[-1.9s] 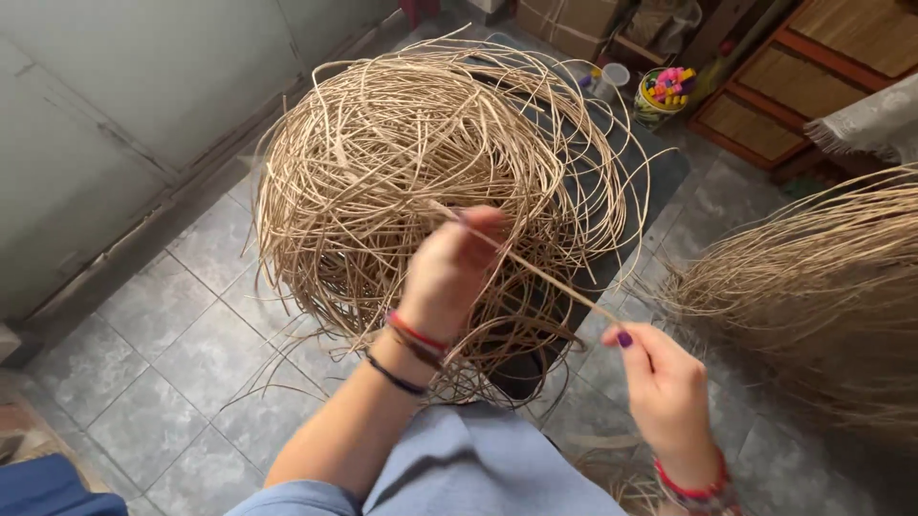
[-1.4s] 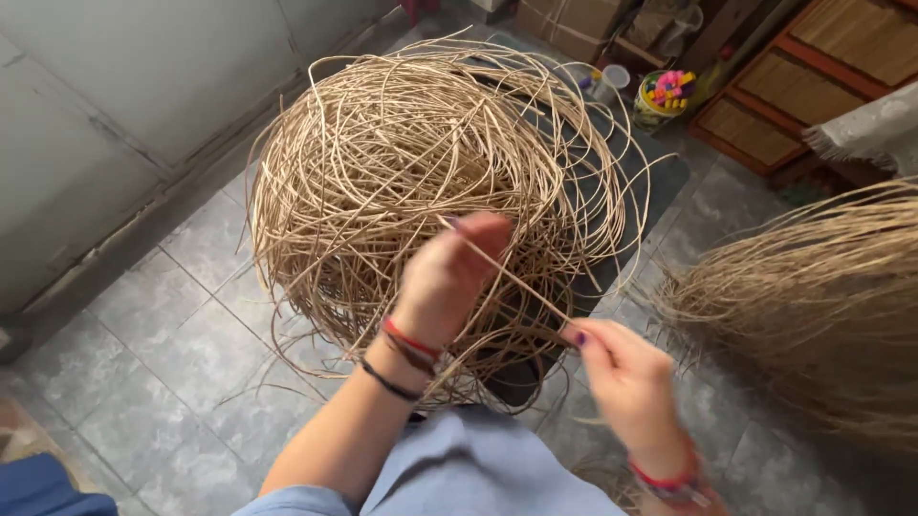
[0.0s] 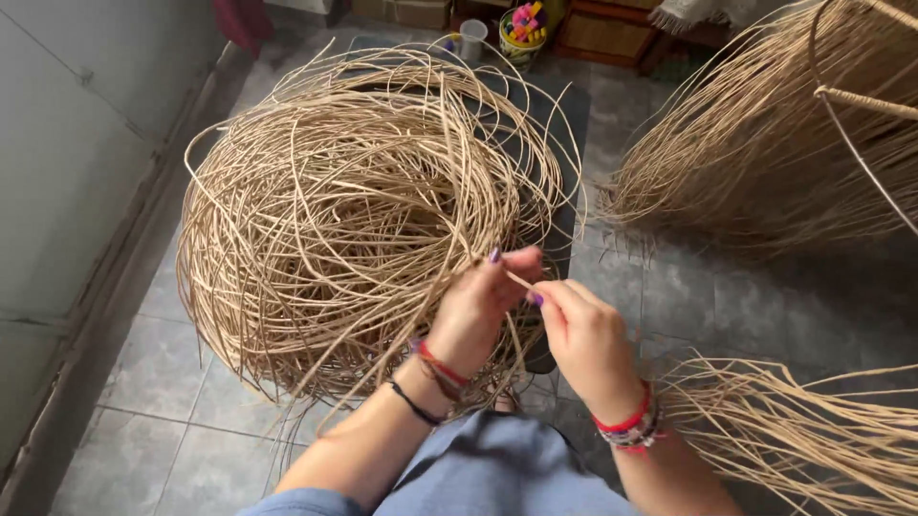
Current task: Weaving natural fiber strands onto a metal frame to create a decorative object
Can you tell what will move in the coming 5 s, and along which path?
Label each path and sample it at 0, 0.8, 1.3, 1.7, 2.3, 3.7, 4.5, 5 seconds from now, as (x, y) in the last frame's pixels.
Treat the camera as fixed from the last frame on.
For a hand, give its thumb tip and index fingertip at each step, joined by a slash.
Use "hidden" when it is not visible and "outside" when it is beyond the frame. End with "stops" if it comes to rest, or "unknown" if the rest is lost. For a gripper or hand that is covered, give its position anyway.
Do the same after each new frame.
tan natural fiber strand: (519, 281) (572, 261) (619, 405) outside outside outside outside outside
left hand: (492, 260)/(529, 254) (504, 242)/(535, 245) (616, 325)/(619, 378) (639, 490)/(627, 484) outside outside outside outside
right hand: (548, 305)/(533, 300) (665, 365)/(643, 362) (674, 410)/(651, 402) (762, 479)/(723, 468) outside outside outside outside

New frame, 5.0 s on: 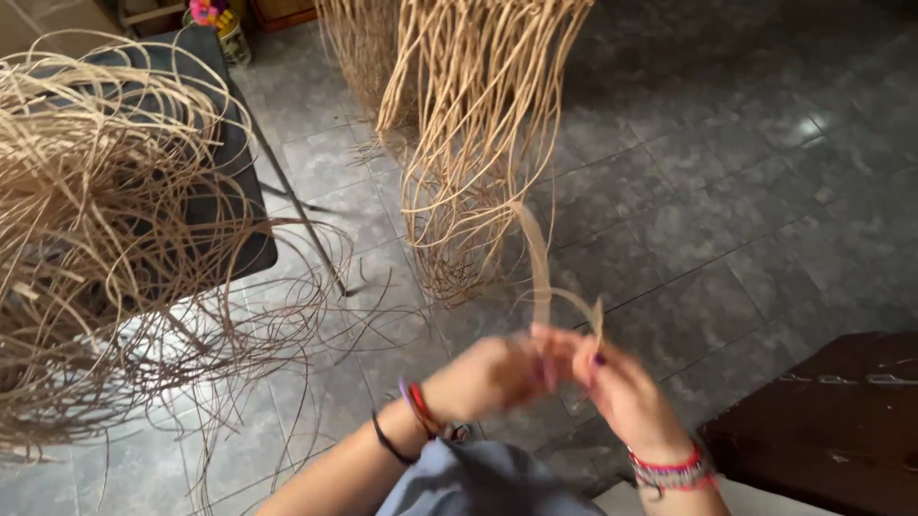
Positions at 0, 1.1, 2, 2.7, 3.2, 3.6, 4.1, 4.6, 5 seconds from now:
tan natural fiber strand: (542, 318) (593, 290) (670, 187) (635, 216) (624, 220) (617, 224) (635, 238) (617, 203) (644, 179)
left hand: (532, 359)/(545, 384) (586, 222)/(607, 235) (492, 153)/(484, 140) (566, 246)/(547, 235) (522, 274)/(507, 272) (566, 261)/(564, 256) (627, 251)/(618, 236) (555, 213)/(555, 214) (579, 213)/(580, 211)
right hand: (588, 361)/(584, 389) (618, 286)/(590, 301) (739, 220)/(722, 235) (718, 209)/(709, 215) (703, 207)/(699, 216) (672, 208)/(668, 220) (640, 232)/(653, 239) (680, 203)/(677, 212) (711, 148)/(696, 154)

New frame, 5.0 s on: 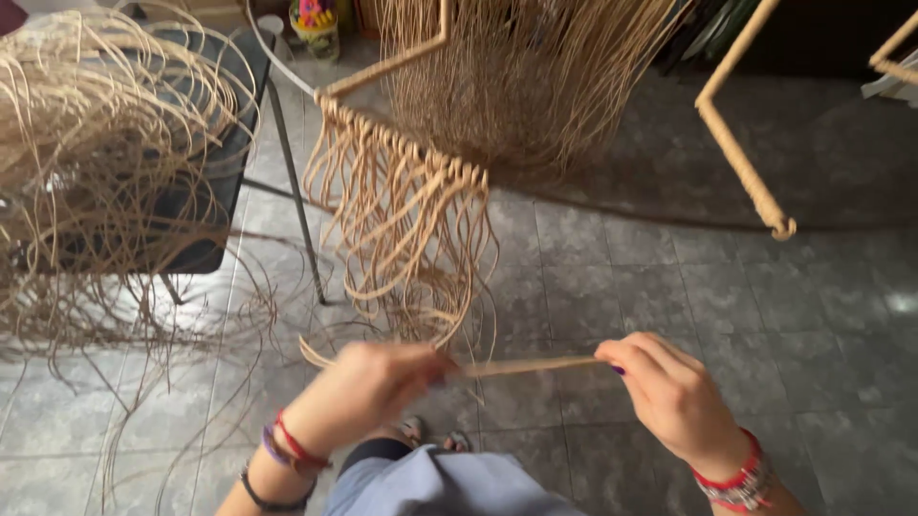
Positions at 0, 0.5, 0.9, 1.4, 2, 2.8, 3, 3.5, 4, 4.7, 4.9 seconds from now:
tan natural fiber strand: (531, 365) (569, 166) (517, 237) (558, 250) (566, 231) (550, 239) (547, 242) (532, 246) (514, 262) (515, 264) (516, 272)
left hand: (438, 378)/(446, 373) (496, 309)/(512, 295) (531, 269)/(525, 231) (533, 312)/(516, 321) (602, 281)/(590, 255) (532, 278)/(539, 260) (553, 272)/(547, 261) (541, 278)/(542, 276) (493, 294)/(497, 314) (510, 300)/(522, 333) (522, 342)/(525, 363)
right hand: (625, 359)/(603, 359) (636, 201)/(621, 180) (552, 245)/(561, 214) (557, 317)/(522, 277) (580, 295)/(599, 303) (575, 281)/(562, 287) (578, 281)/(561, 291) (570, 288)/(571, 288) (533, 285)/(528, 275) (541, 283)/(521, 270) (543, 278)/(523, 265)

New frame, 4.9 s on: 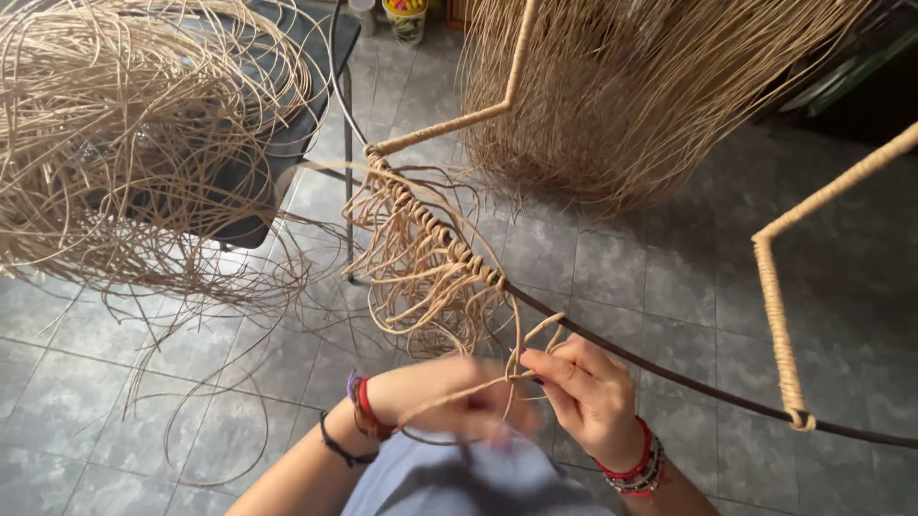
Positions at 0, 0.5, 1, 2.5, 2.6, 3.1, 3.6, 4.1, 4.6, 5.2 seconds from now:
tan natural fiber strand: (516, 358) (515, 354) (510, 345) (527, 367) (532, 370) (547, 359) (559, 361) (515, 335) (480, 293) (472, 253)
left hand: (503, 434)/(501, 453) (493, 427)/(486, 440) (477, 411)/(472, 431) (454, 284)/(468, 344) (463, 253)/(462, 324) (485, 191)/(481, 262) (464, 428)/(471, 448) (444, 337)/(438, 384) (449, 326)/(449, 343) (438, 366)/(467, 333)
right hand: (542, 373)/(526, 353) (542, 367)/(525, 347) (533, 364)/(518, 349) (535, 398)/(541, 371) (539, 401)/(539, 394) (552, 427)/(552, 396) (541, 426)/(526, 407) (566, 343)/(562, 322) (558, 323)/(562, 322) (479, 378)/(466, 351)

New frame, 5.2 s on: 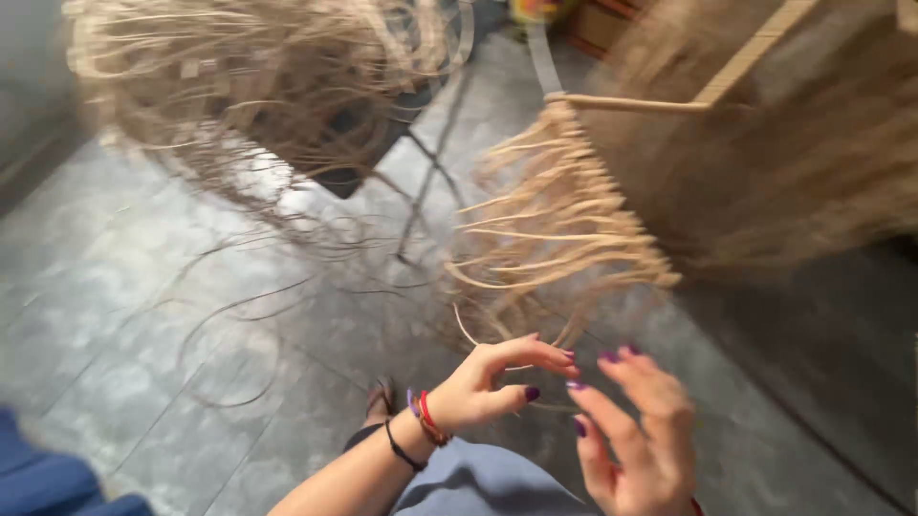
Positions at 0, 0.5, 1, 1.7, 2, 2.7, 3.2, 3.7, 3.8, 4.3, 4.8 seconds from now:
tan natural fiber strand: hidden hidden hidden (298, 138) (308, 100) (305, 124) (322, 131) (329, 136) (319, 133) (316, 209) (343, 278)
left hand: (534, 390)/(564, 364) (237, 252)/(254, 230) (251, 194)/(263, 179) (232, 53)/(246, 59) (297, 99)/(319, 119) (245, 31)/(263, 48) (286, 46)/(296, 84) (308, 92)/(336, 119) (278, 58)/(306, 81) (276, 74)/(316, 94) (338, 150)/(338, 166)
right hand: (587, 422)/(578, 388) (317, 268)/(303, 239) (310, 203)/(318, 181) (347, 174)/(345, 171) (315, 176)/(322, 132) (345, 192)/(339, 203) (357, 185)/(351, 177) (350, 182)/(348, 184) (342, 181)/(331, 204) (358, 262)/(354, 257) (354, 344)/(352, 336)

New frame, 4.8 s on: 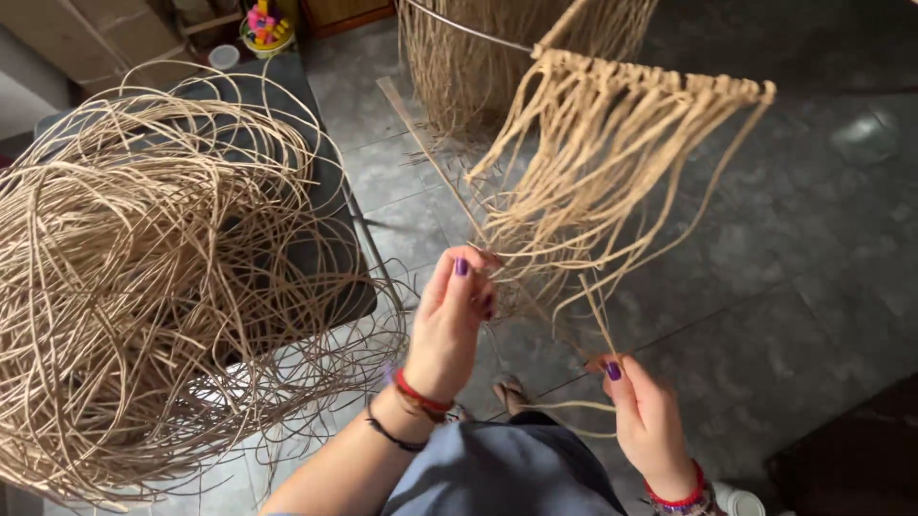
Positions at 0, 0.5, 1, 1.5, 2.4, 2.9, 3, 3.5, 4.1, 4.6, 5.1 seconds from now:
tan natural fiber strand: (567, 340) (646, 335) (758, 301) (754, 292) (771, 302) (761, 303) (763, 310) (734, 313) (756, 268) (827, 212) (780, 69)
left hand: (459, 263)/(472, 274) (564, 243)/(579, 261) (729, 267)/(743, 265) (714, 240)/(730, 252) (664, 337)/(648, 323) (634, 352)/(642, 345) (670, 366)/(664, 334) (663, 361)/(641, 356) (697, 292)/(695, 290) (749, 255)/(734, 213) (790, 182)/(790, 138)
right hand: (617, 370)/(593, 370) (660, 373)/(633, 377) (775, 334)/(730, 332) (801, 326)/(778, 313) (876, 306)/(862, 310) (869, 298)/(858, 300) (847, 305)/(836, 306) (825, 297)/(818, 303) (828, 262)/(815, 276) (911, 186)/(875, 191) (826, 80)/(812, 72)

